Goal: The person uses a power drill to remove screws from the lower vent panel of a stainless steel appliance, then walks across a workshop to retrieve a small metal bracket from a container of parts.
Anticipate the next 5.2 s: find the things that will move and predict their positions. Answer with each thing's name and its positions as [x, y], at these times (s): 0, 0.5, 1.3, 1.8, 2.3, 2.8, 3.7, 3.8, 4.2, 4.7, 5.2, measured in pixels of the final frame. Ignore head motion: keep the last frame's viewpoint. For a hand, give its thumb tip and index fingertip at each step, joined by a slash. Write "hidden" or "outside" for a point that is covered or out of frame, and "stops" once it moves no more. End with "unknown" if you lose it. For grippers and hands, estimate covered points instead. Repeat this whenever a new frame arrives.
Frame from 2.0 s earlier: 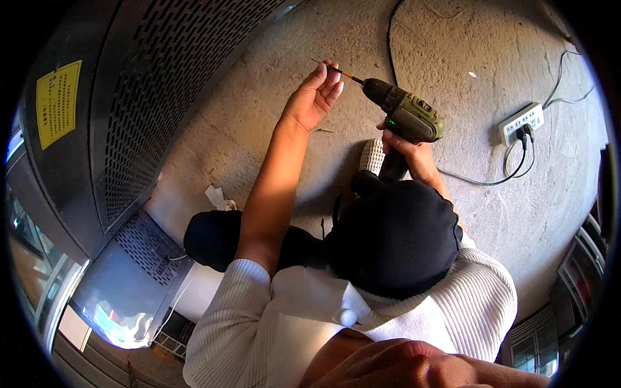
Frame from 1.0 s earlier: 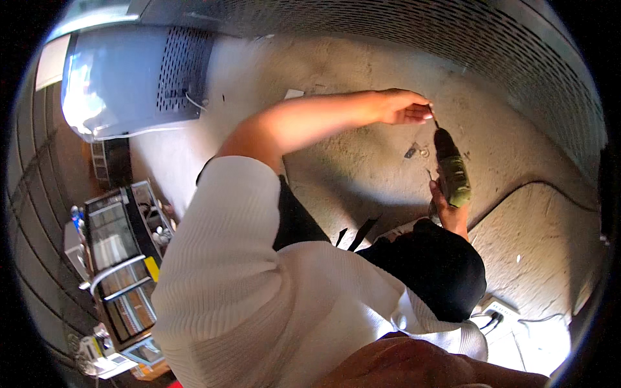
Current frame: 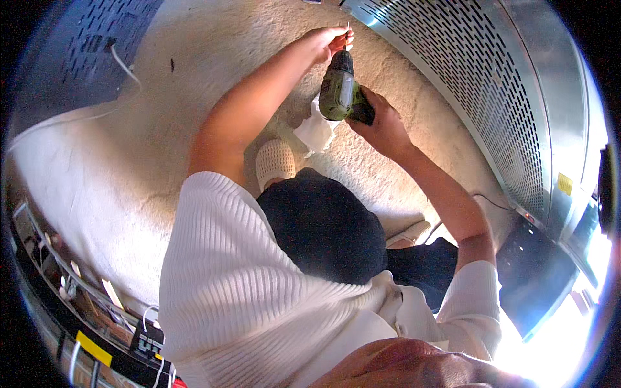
green cordless drill: [341, 92] [335, 85] [330, 82] [330, 82] [324, 80] [321, 74] [322, 75] [321, 75] [321, 72] stops
long dark screw: [348, 26] [361, 23] [360, 23] [359, 20] [350, 18] stops
left hand: [348, 26]/[352, 30] [360, 23]/[363, 28] [356, 22]/[357, 27] [350, 20]/[354, 26] [316, 68]/[317, 79] [324, 82]/[314, 85] [322, 86]/[314, 85] [323, 86]/[314, 85] [323, 82]/[314, 83] [325, 80]/[316, 80] [327, 76]/[317, 77]
right hand: [352, 121]/[361, 89] [344, 108]/[358, 79] [337, 105]/[351, 77] [338, 104]/[351, 77] [331, 102]/[347, 75] [328, 100]/[343, 76] [326, 101]/[342, 79] [327, 101]/[344, 79] [325, 98]/[342, 77] stops

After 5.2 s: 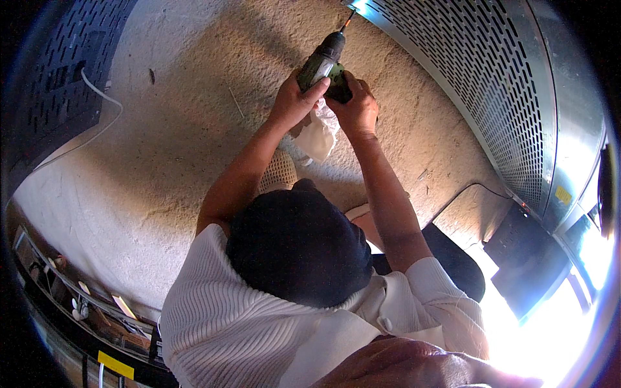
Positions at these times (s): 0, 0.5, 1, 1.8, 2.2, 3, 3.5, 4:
green cordless drill: [322, 70] [324, 68] [337, 94] [387, 147] [384, 151] [395, 164] [412, 203] [462, 194]
left hand: [328, 82]/[316, 80] [329, 79]/[318, 80] [323, 63]/[324, 70] [356, 21]/[355, 6] [362, 20]/[368, 3] [358, 17]/outside [334, 9]/outside [400, 138]/[396, 130]
right hand: [328, 99]/[346, 74] [331, 96]/[347, 71] [349, 117]/[362, 89] [398, 169]/[407, 143] [398, 176]/[407, 145] [409, 190]/[417, 158] [423, 219]/[426, 201] [456, 208]/[466, 198]

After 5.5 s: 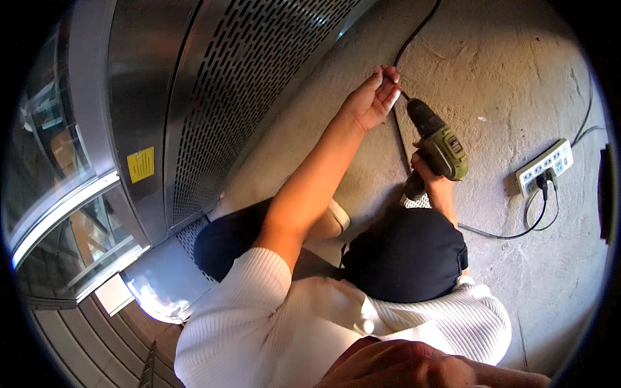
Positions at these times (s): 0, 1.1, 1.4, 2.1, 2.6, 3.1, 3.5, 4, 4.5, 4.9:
green cordless drill: [440, 148] [458, 158] [521, 163] [557, 65] [463, 26] [466, 68] [452, 42] stops
long dark screw: [385, 76] [425, 69] hidden hidden hidden hidden outside stops
left hand: [374, 69]/[386, 73] [423, 53]/[431, 60] [480, 23]/[480, 25] [463, 10]/[463, 4] [397, 1]/outside [385, 19]/[395, 23] outside outside stops
right hand: [414, 159]/[417, 147] [430, 162]/[437, 147] [486, 163]/[495, 141] [523, 109]/[527, 88] [455, 52]/[457, 48] [444, 78]/[443, 73] [433, 49]/[432, 45] [428, 44]/[429, 40] [428, 43]/[425, 39] [427, 40]/[421, 40]

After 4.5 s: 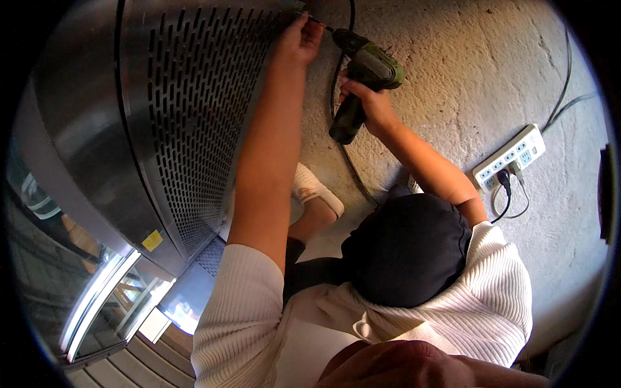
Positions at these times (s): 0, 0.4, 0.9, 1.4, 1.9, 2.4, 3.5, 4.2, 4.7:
green cordless drill: [372, 68] [371, 68] [373, 65] [372, 68] [369, 70] [370, 68] [367, 62] [362, 58] [362, 57]
left hand: [301, 16]/[302, 19] [301, 15]/[305, 17] [297, 15]/[304, 16] [299, 16]/[305, 11] [298, 18]/[312, 18] [356, 145]/[330, 98] [349, 137]/[322, 90] [347, 133]/[321, 88] [345, 132]/[318, 87]
right hand: [345, 83]/[344, 76] [344, 80]/[340, 78] [345, 81]/[344, 79] [346, 82]/[345, 74] [348, 74]/[339, 73] [347, 73]/[344, 77] [344, 68]/[345, 76] [340, 64]/[341, 71] [338, 61]/[338, 68]

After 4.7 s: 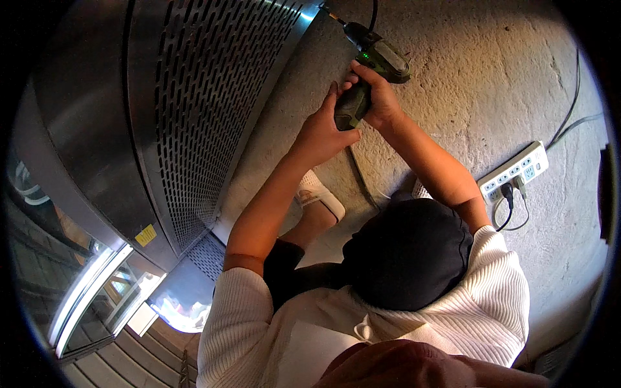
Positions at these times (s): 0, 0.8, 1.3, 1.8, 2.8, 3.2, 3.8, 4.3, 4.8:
green cordless drill: [379, 61] [433, 93] [553, 201] [468, 362] [444, 374] [439, 377] [451, 371] [483, 308] [449, 95]
left hand: [357, 135]/[331, 87] [326, 47]/[333, 43] [342, 5]/outside [347, 3]/outside [340, 12]/[332, 5] [332, 10]/[333, 3] [333, 11]/[337, 3] [330, 4]/outside [333, 3]/[341, 1]
right hand: [355, 63]/[355, 69] [421, 100]/[409, 97] [538, 207]/[527, 183] [450, 367]/[450, 337] [428, 384]/[422, 356] [424, 385]/[418, 354] [428, 382]/[426, 351] [437, 321]/[441, 280] [415, 119]/[409, 110]

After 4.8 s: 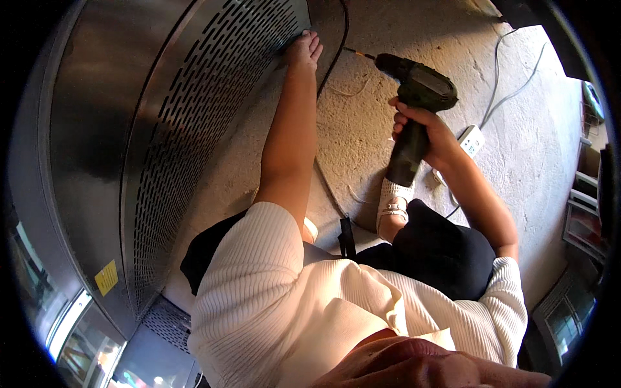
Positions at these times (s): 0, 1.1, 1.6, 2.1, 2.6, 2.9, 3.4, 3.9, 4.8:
green cordless drill: [423, 87] [365, 68] [363, 67] [349, 81] [345, 78] [347, 79] [350, 76] [353, 73] [357, 74]
left hand: [305, 32]/[309, 31] [346, 119]/[331, 104] [344, 117]/[330, 104] [348, 121]/[315, 101] [351, 118]/[318, 97] [314, 88]/[306, 91] [293, 63]/[291, 63] [291, 48]/[288, 40] [306, 45]/[301, 37]
right hand: [402, 106]/[392, 104] [348, 75]/[342, 75] [345, 73]/[339, 73] [339, 77]/[332, 79] [337, 77]/[332, 81] [341, 76]/[333, 77] [335, 77]/[325, 80] [330, 80]/[327, 82] [337, 82]/[335, 83]

